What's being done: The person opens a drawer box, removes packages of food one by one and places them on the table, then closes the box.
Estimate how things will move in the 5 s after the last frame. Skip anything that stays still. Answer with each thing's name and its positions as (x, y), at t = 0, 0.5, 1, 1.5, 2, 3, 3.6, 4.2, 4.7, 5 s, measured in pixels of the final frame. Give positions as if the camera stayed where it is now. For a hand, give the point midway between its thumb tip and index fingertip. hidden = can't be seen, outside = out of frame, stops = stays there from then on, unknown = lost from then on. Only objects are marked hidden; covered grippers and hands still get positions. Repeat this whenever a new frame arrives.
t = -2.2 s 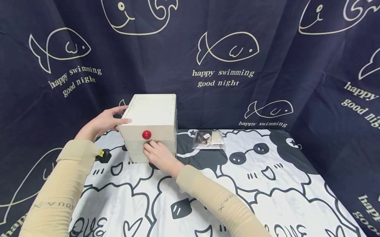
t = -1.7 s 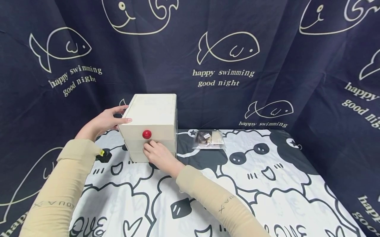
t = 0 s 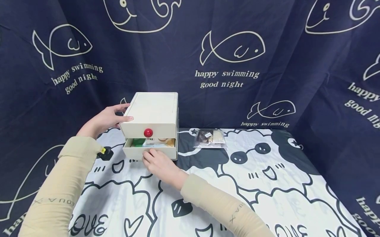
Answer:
cream drawer with red knob: (150, 148) (149, 150) (147, 153) (146, 154) (145, 157) (144, 161) stops
right hand: (149, 159) (147, 161) (145, 165) (143, 167) (141, 172) (140, 181) (140, 183) (138, 187) (145, 166) (149, 161)

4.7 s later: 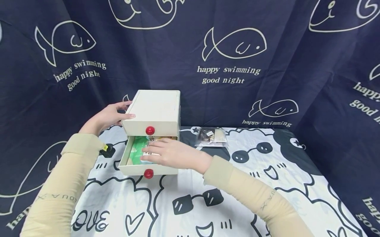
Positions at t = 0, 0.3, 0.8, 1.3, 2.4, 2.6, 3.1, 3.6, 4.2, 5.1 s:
blue and white spouted food pouch: (159, 148) (159, 148) (153, 148) (154, 148) (150, 147) stops
right hand: (152, 160) (155, 156) (159, 159) (159, 159) (163, 151) (159, 154) (160, 158) (151, 157) (151, 154) (149, 148)

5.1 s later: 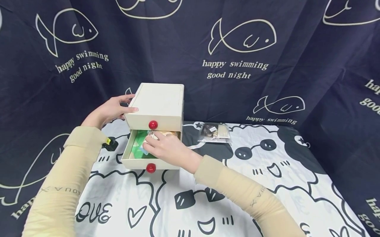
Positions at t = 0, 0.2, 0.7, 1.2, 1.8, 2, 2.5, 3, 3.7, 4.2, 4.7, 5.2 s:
blue and white spouted food pouch: (158, 143) (158, 143) (156, 147) (158, 145) (171, 144) (179, 141) (204, 131) (228, 125) (247, 118) (254, 118) (269, 128) (260, 126)
right hand: (153, 143) (153, 143) (153, 151) (163, 151) (184, 148) (193, 147) (220, 136) (241, 124) (257, 116) (258, 113) (257, 116) (251, 115)

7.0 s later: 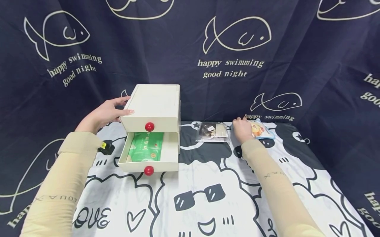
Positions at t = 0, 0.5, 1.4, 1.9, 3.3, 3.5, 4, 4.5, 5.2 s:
right hand: (240, 125) (241, 128) (238, 132) (235, 131) (216, 126) (210, 126) (191, 133) (172, 145) (158, 157)

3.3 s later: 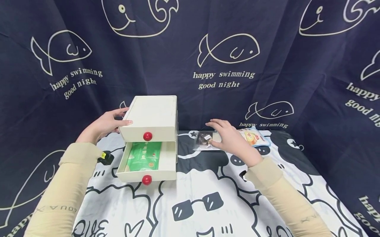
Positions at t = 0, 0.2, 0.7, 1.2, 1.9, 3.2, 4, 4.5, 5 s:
right hand: (212, 133) (206, 133) (187, 139) (169, 152) (156, 164) (142, 168) (143, 166) (143, 161) (145, 157)

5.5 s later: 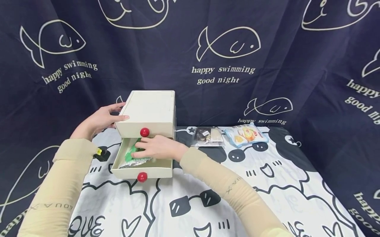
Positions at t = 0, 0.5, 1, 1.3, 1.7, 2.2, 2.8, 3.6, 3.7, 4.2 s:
green food packet: (137, 155) (136, 154) (133, 153) (133, 152) (137, 152) (146, 149) (165, 140) (189, 139) (191, 139) (198, 137)
right hand: (144, 154) (143, 151) (140, 149) (142, 149) (146, 148) (156, 143) (176, 135) (198, 137) (201, 137) (209, 135)

